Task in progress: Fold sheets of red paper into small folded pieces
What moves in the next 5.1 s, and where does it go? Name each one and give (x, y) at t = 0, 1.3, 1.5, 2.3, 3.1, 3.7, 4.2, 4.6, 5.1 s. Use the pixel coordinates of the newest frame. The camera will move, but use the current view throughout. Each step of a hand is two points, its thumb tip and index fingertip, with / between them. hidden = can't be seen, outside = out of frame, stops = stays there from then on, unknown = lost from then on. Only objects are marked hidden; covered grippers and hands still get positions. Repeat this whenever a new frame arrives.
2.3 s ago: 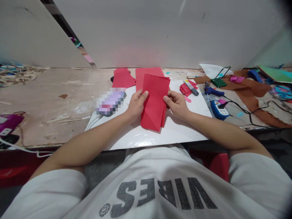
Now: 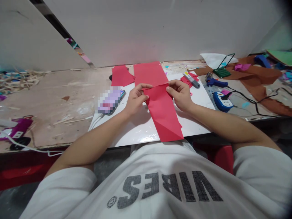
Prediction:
folded red paper: (164, 113) (163, 112) (163, 113) (163, 114) (169, 121) (160, 102) (155, 85) (158, 87) (162, 110)
left hand: (149, 98)/(151, 88) (151, 88)/(149, 87) (150, 87)/(148, 88) (147, 90)/(148, 89) (161, 101)/(156, 104) (147, 86)/(141, 91) (131, 78)/(132, 84) (145, 85)/(139, 80) (164, 105)/(162, 104)
right hand: (163, 86)/(165, 88) (163, 88)/(164, 86) (164, 87)/(164, 89) (160, 88)/(164, 95) (157, 103)/(159, 105) (163, 101)/(165, 97) (167, 79)/(174, 80) (169, 75)/(175, 79) (159, 88)/(165, 88)

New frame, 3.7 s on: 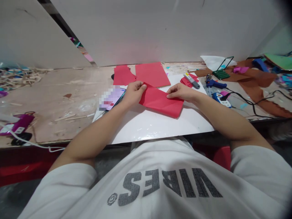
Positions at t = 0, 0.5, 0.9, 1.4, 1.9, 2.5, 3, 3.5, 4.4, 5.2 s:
folded red paper: (161, 101) (156, 85) (159, 87) (162, 109) (161, 103) (160, 103) (160, 103) (159, 106) (159, 107) (158, 108)
left hand: (148, 85)/(143, 90) (134, 77)/(133, 84) (147, 84)/(141, 79) (165, 104)/(162, 103) (162, 95)/(159, 93) (160, 92)/(159, 90) (161, 89)/(157, 88) (157, 82)/(154, 87) (155, 82)/(152, 88) (152, 81)/(151, 86)
right hand: (164, 100)/(166, 97) (168, 79)/(175, 80) (170, 75)/(176, 79) (160, 88)/(166, 88) (159, 85)/(160, 87) (157, 87)/(160, 89) (155, 90)/(158, 88) (153, 96)/(157, 91) (158, 84)/(158, 89) (161, 79)/(169, 89)

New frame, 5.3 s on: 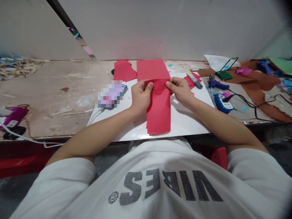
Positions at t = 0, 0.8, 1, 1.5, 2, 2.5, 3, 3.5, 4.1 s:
folded red paper: (159, 106) (159, 101) (161, 96) (160, 95) (158, 92) (156, 87) (156, 82) (152, 77) (143, 68)
left hand: (155, 79)/(153, 84) (157, 85)/(151, 80) (160, 87)/(154, 83) (159, 86)/(155, 83) (156, 84)/(151, 80) (152, 80)/(148, 77) (157, 85)/(151, 79) (151, 81)/(146, 75) (143, 76)/(139, 70)
right hand: (164, 80)/(169, 89) (164, 78)/(174, 90) (169, 75)/(176, 87) (171, 78)/(170, 91) (165, 81)/(171, 95) (163, 84)/(171, 95) (166, 79)/(172, 92) (162, 85)/(167, 95) (158, 89)/(166, 99)

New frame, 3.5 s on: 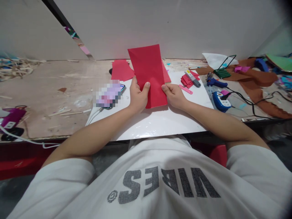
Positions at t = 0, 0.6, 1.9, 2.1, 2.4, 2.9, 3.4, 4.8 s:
folded red paper: (150, 76) (140, 67) (160, 85) (159, 76) (150, 75) (149, 90) (154, 85) (180, 82)
left hand: (149, 80)/(144, 74) (140, 75)/(137, 69) (162, 92)/(159, 82) (158, 85)/(160, 87) (147, 75)/(155, 80) (129, 61)/(131, 78) (145, 72)/(143, 85) (152, 95)/(149, 99)
right hand: (160, 83)/(166, 94) (156, 88)/(165, 97) (160, 92)/(164, 96) (156, 99)/(155, 96) (158, 87)/(160, 83) (154, 109)/(158, 106) (155, 105)/(155, 99) (187, 60)/(186, 68)

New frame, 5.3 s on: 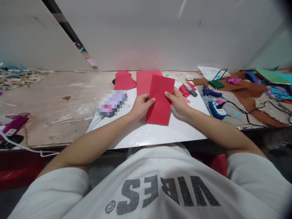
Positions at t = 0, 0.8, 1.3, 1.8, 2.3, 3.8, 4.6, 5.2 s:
folded red paper: (160, 100) (158, 104) (158, 106) (160, 105) (159, 103) (153, 100) (156, 102) (157, 100)
left hand: (160, 100)/(156, 101) (152, 94)/(148, 99) (150, 95)/(149, 93) (150, 90)/(149, 89) (159, 97)/(149, 99) (153, 94)/(148, 91) (157, 94)/(155, 96) (148, 90)/(160, 98)
right hand: (163, 90)/(165, 89) (158, 96)/(160, 96) (161, 97)/(162, 92) (167, 97)/(166, 95) (161, 98)/(167, 90) (160, 100)/(161, 92) (159, 107)/(159, 94) (161, 105)/(160, 105)

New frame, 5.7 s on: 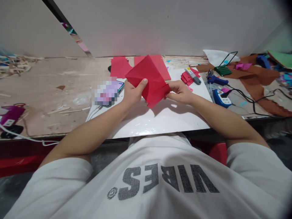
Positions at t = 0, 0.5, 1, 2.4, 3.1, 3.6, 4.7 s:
folded red paper: (150, 82) (157, 90) (158, 88) (155, 98) (158, 104) (158, 105) (154, 105)
left hand: (148, 76)/(144, 79) (153, 89)/(157, 79) (157, 98)/(158, 83) (150, 88)/(150, 90) (160, 98)/(151, 94) (154, 100)/(148, 96) (155, 91)/(148, 97)
right hand: (163, 98)/(162, 97) (165, 90)/(164, 91) (165, 78)/(166, 85) (162, 97)/(158, 85) (164, 97)/(161, 97) (164, 97)/(160, 99) (158, 102)/(155, 96)

